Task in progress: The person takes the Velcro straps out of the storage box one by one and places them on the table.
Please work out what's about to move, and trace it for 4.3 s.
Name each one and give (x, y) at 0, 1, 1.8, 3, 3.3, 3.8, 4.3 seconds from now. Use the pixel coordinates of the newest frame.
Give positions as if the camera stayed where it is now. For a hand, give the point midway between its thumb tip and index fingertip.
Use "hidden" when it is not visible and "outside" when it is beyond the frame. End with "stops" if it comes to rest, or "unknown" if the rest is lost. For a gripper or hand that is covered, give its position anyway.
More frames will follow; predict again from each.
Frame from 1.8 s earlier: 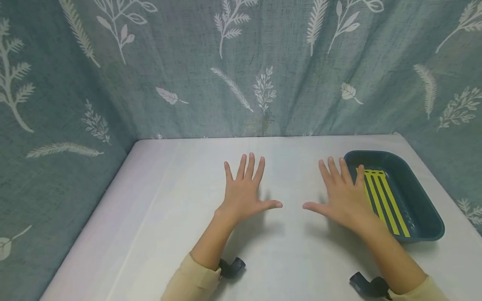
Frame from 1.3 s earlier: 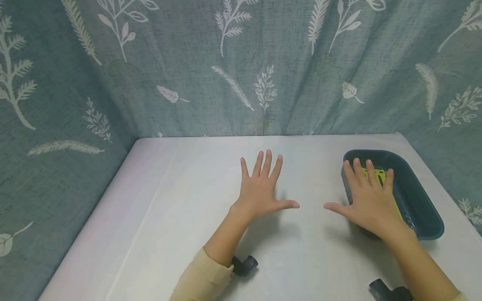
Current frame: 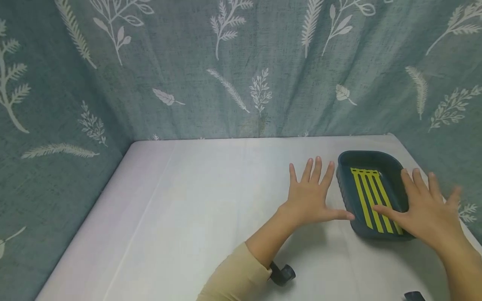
dark teal storage box: (381, 194) (381, 194) (383, 194) (363, 189) (357, 188) (346, 186) (338, 186)
yellow Velcro strap: (387, 201) (387, 201) (387, 201) (368, 197) (363, 195) (352, 193) (345, 193)
yellow Velcro strap: (379, 199) (379, 199) (379, 200) (360, 197) (355, 195) (345, 194) (338, 193)
yellow Velcro strap: (371, 200) (371, 200) (370, 200) (352, 196) (347, 195) (337, 193) (330, 193)
left hand: (335, 187) (351, 196) (353, 202) (332, 197) (327, 197) (319, 197) (309, 197)
right hand: (381, 187) (404, 205) (406, 207) (386, 203) (380, 201) (368, 200) (359, 201)

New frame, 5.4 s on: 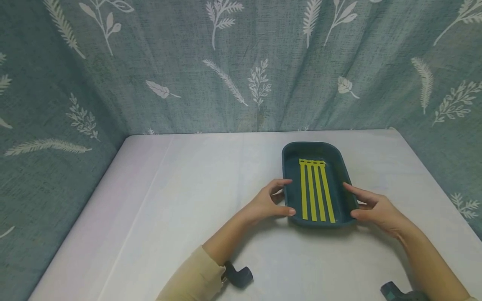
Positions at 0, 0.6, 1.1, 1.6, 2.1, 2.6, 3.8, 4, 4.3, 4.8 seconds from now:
dark teal storage box: (319, 184) (307, 184) (298, 184) (289, 186) (287, 188) stops
yellow Velcro strap: (328, 191) (316, 192) (308, 192) (301, 193) (298, 196) stops
yellow Velcro strap: (319, 191) (309, 191) (301, 191) (293, 192) (291, 195) stops
yellow Velcro strap: (311, 190) (301, 191) (293, 191) (286, 192) (283, 195) stops
left hand: (286, 195) (275, 196) (265, 196) (256, 199) (253, 200) (250, 202) (245, 160) (257, 157) (274, 157) (291, 162)
right hand: (338, 198) (327, 198) (317, 199) (309, 200) (305, 201) stops

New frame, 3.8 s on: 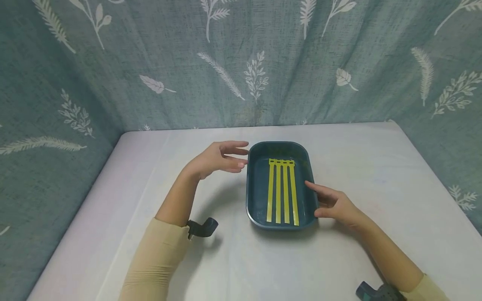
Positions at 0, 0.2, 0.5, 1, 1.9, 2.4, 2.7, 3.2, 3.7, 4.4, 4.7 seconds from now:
yellow Velcro strap: (294, 192) (294, 192) (294, 192) (294, 192) (294, 192) (298, 189) (302, 187) (305, 185) (298, 174) (287, 154) (281, 152)
left hand: (241, 156) (254, 153) (271, 153) (288, 157) (285, 170) (290, 170) (292, 168) (296, 164) (294, 150) (287, 138) (280, 131)

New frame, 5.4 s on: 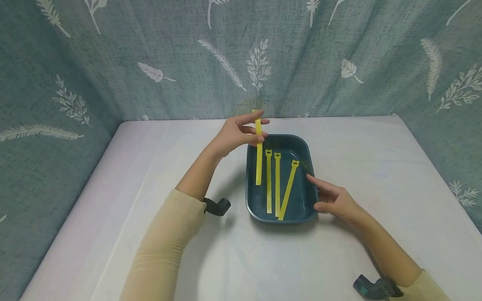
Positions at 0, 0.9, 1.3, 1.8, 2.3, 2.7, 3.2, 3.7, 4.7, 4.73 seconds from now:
yellow Velcro strap: (260, 150) (228, 167) (230, 175) (230, 176) (231, 178) (235, 177) stops
left hand: (258, 125) (228, 148) (228, 156) (230, 162) (229, 162) (230, 156) (243, 139) (274, 135) (291, 168) (291, 169)

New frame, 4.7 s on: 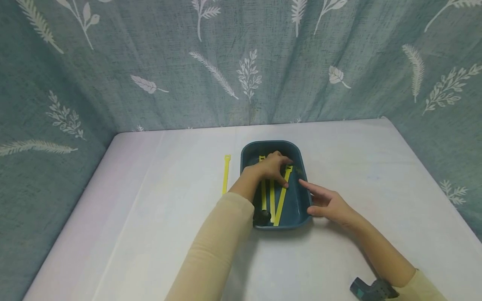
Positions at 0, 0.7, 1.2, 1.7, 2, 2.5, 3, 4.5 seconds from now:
yellow Velcro strap: (283, 195) (294, 193) (298, 176) (288, 164) (286, 162) (281, 153) (267, 148) (212, 174)
left hand: (284, 173) (287, 172) (289, 152) (286, 143) (284, 141) (278, 135) (266, 131) (212, 158)

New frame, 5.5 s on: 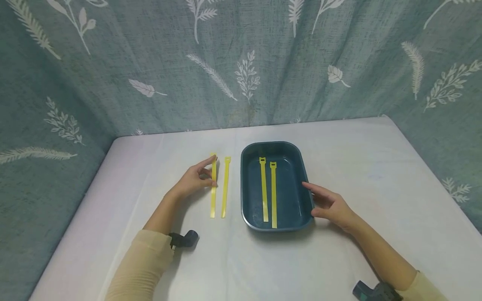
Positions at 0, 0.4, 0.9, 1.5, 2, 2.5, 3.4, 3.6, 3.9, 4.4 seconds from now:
left hand: (212, 171) (212, 172) (210, 172) (216, 159) (227, 143) (238, 132) (274, 159) (272, 165) (269, 168) (275, 169)

